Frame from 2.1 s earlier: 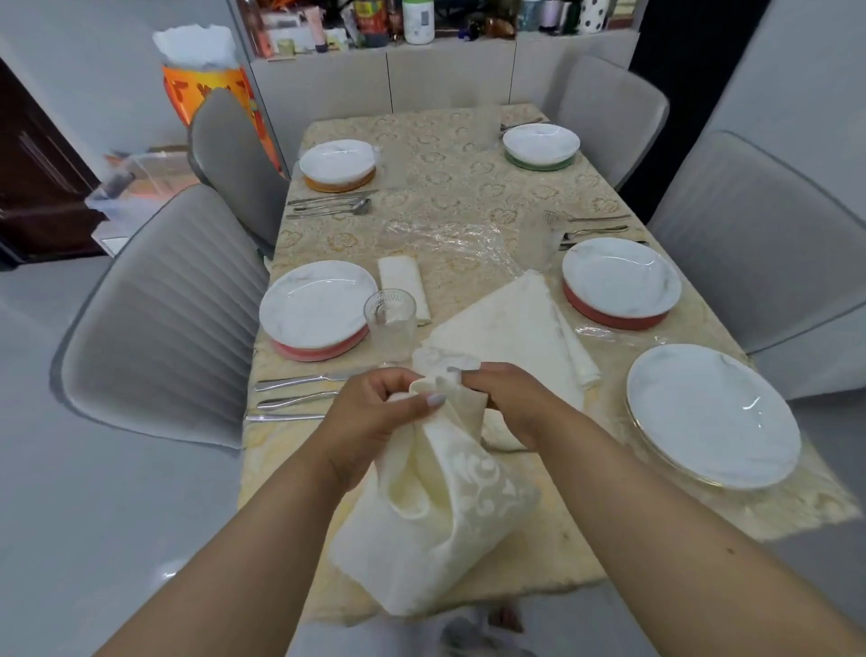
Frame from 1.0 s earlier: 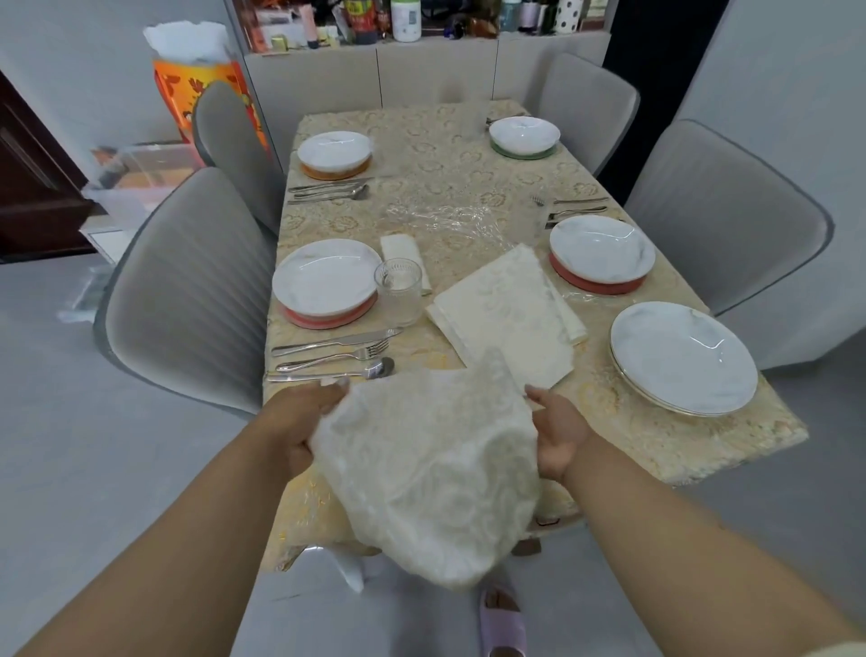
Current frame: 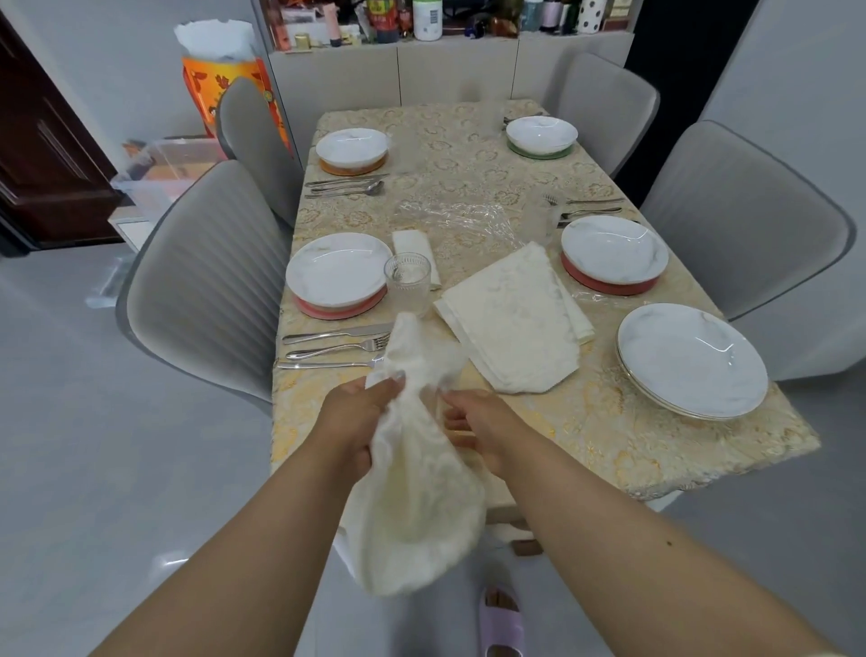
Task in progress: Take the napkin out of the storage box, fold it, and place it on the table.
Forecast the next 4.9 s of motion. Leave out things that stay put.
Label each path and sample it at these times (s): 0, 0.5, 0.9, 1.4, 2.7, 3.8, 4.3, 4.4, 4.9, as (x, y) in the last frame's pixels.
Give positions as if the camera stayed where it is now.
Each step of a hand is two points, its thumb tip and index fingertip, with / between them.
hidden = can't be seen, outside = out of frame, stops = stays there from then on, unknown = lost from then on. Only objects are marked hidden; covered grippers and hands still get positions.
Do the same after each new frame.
cream cloth napkin: (413, 467) (429, 447) (421, 445) (426, 445) (433, 405) (434, 315) (466, 386) (472, 399) (462, 433)
left hand: (407, 381)/(412, 388) (378, 349)/(389, 357) (352, 344)/(363, 356) (306, 356)/(292, 335) (280, 337)/(268, 307) (280, 220)/(283, 237) (349, 459)/(350, 452) (329, 475)/(356, 451) (326, 453)/(327, 421)
right hand: (438, 386)/(438, 408) (473, 347)/(479, 377) (482, 389)/(475, 387) (536, 344)/(541, 348) (605, 292)/(602, 282) (629, 219)/(610, 217) (583, 418)/(584, 428) (601, 430)/(595, 440) (508, 416)/(506, 387)

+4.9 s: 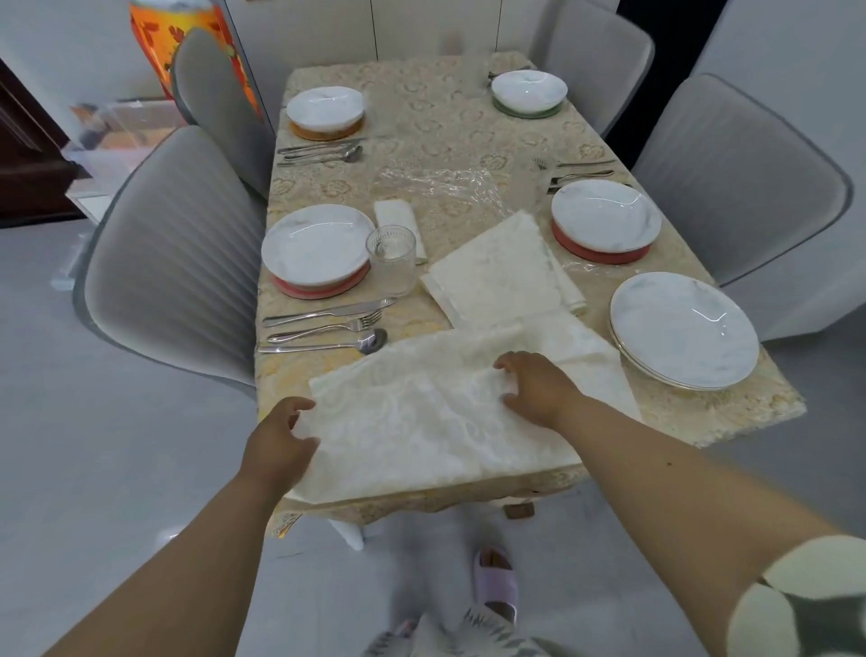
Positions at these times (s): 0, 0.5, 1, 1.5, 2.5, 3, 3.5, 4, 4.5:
cream cloth napkin: (453, 413) (456, 402) (444, 410) (440, 419) (454, 391) (446, 395) (451, 392) (458, 393) (465, 374)
left hand: (314, 440)/(314, 407) (317, 417)/(324, 408) (337, 392)/(320, 392) (332, 348)/(335, 390) (373, 426)/(366, 378) (311, 412)/(289, 398) (353, 391)/(344, 366) (429, 404)/(429, 367) (430, 407)/(429, 372)
right hand: (499, 394)/(496, 364) (535, 365)/(539, 354) (446, 326)/(459, 344) (445, 362)/(456, 358) (461, 381)/(466, 361) (455, 363)/(463, 362) (482, 307)/(498, 293) (512, 308)/(525, 309) (555, 263)/(551, 269)

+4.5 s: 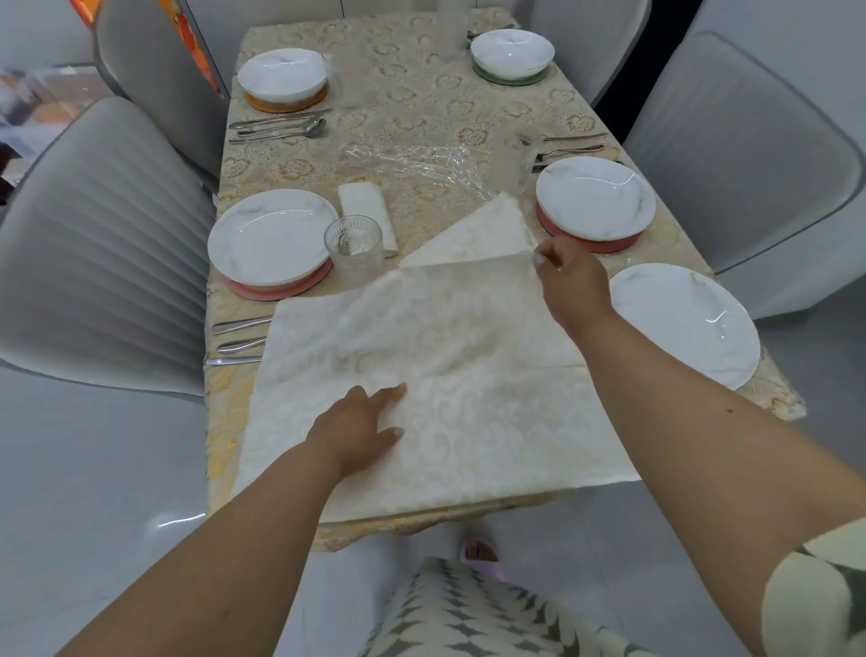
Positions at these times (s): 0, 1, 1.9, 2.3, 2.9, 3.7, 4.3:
cream cloth napkin: (440, 386) (448, 429) (439, 433) (437, 436) (434, 442) (440, 443) (440, 448)
left hand: (401, 423)/(401, 381) (350, 405)/(329, 410) (326, 433)/(320, 436) (319, 431)/(317, 443) (281, 475)/(282, 484) (348, 491)/(337, 474) (326, 504)/(319, 514)
right hand: (540, 259)/(535, 266) (572, 349)/(584, 360) (553, 407)/(565, 380) (604, 437)/(603, 418) (613, 465)/(605, 437) (615, 475)/(607, 442) (629, 482)/(618, 457)

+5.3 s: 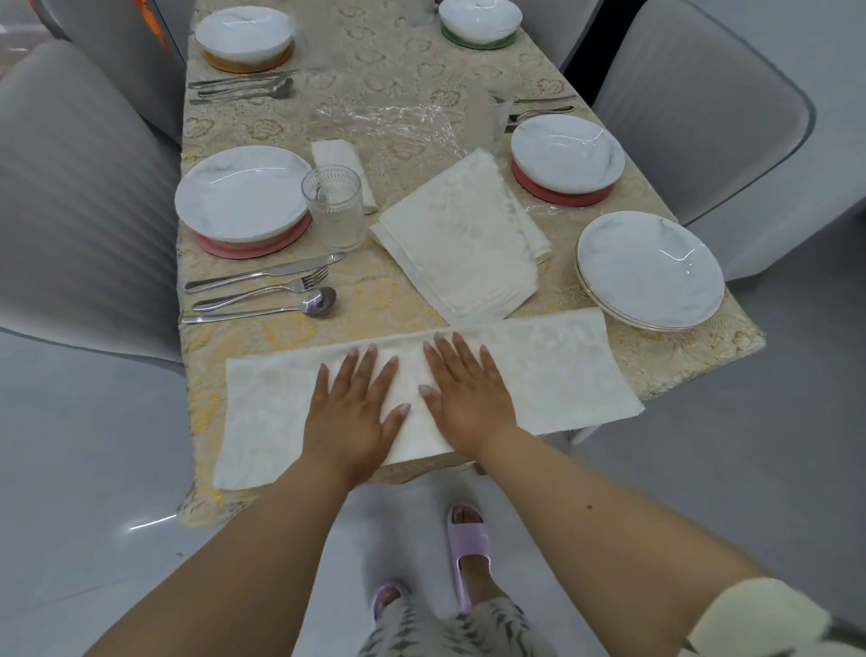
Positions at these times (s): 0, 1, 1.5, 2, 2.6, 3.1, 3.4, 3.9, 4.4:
cream cloth napkin: (426, 397) (426, 393) (422, 393) (487, 373) (512, 376) (517, 380) (521, 382) (523, 381) (517, 383)
left hand: (404, 400)/(389, 361) (259, 357)/(246, 349) (269, 377)/(254, 383) (435, 322)/(439, 340) (481, 295)/(472, 297) (478, 325)/(465, 329) (470, 323)/(449, 332) (477, 328)/(456, 325) (468, 336)/(452, 334)
right hand: (428, 385)/(429, 338) (389, 396)/(395, 344) (379, 398)/(389, 344) (459, 310)/(429, 351) (554, 347)/(554, 357) (583, 351)/(605, 361) (602, 351)/(608, 362) (608, 349)/(617, 354) (583, 348)/(612, 354)

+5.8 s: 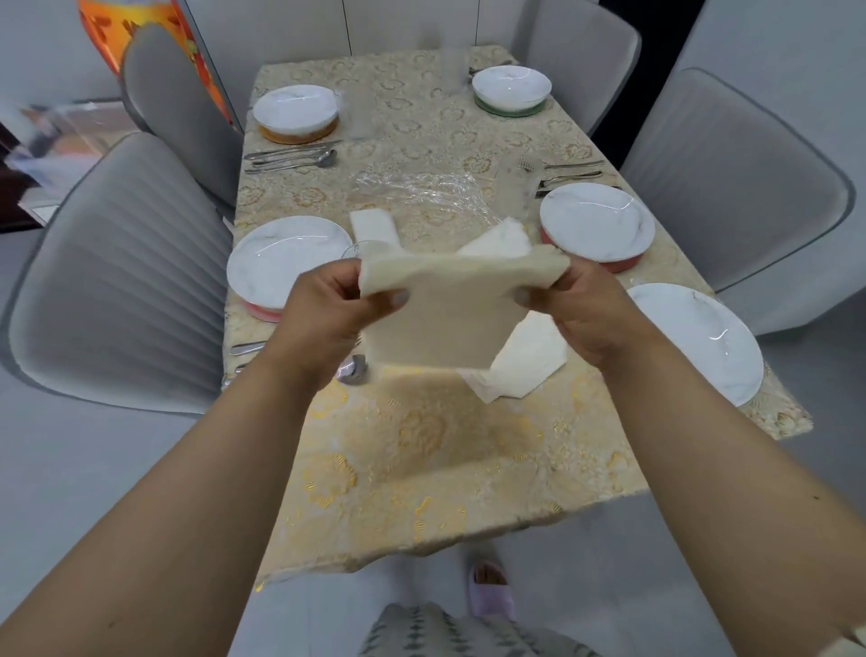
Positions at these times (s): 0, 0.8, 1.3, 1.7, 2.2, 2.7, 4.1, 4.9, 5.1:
cream cloth napkin: (453, 305) (432, 424) (433, 419) (431, 417) (437, 410) (443, 419) (460, 366) (470, 282) (473, 261)
stack of cream napkins: (517, 339) (517, 339) (517, 339) (517, 339) (517, 339) (517, 339) (517, 339) (492, 341) (485, 359)
left hand: (414, 303)/(409, 282) (379, 442)/(371, 465) (398, 451)/(402, 431) (430, 488)/(424, 438) (384, 438)/(393, 433) (392, 407)/(374, 400) (436, 341)/(428, 330) (461, 268)/(466, 265) (465, 247)/(470, 241)
right hand: (507, 304)/(505, 276) (490, 412)/(505, 437) (488, 412)/(499, 427) (458, 476)/(448, 436) (489, 407)/(492, 415) (495, 401)/(504, 415) (465, 363)/(480, 363) (517, 281)/(534, 257) (525, 287)/(518, 272)

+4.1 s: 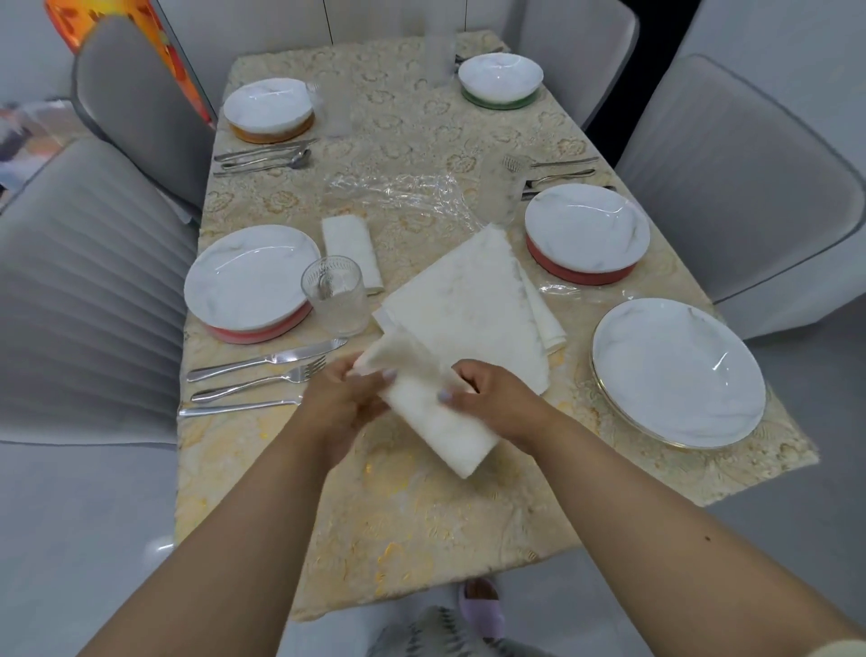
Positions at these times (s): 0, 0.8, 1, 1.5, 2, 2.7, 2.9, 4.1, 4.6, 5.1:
cream cloth napkin: (426, 400) (439, 305) (442, 282) (455, 267) (446, 262) (440, 271) (427, 273) (505, 263) stops
stack of cream napkins: (476, 309) (475, 356) (467, 376) (465, 457) stops
clear plastic wrapper: (585, 293) (585, 293) (585, 293) (585, 293) (585, 293) (497, 274) (463, 193) (428, 266) stops
left hand: (399, 373)/(392, 359) (431, 288)/(437, 283) (434, 265)/(440, 257) (451, 249)/(455, 246) (442, 244)/(444, 240) (434, 253)/(437, 249) (418, 254)/(421, 249) (498, 247)/(467, 219) (507, 259)/(506, 233) (515, 271)/(511, 244)
right hand: (431, 397)/(449, 397) (498, 295)/(518, 268) (505, 303)/(499, 285) (502, 323)/(498, 314) (478, 238)/(456, 258) (490, 265)/(483, 265) (468, 168)/(474, 152) (533, 277)/(539, 266) (529, 275)/(524, 267) (519, 276)/(519, 268)

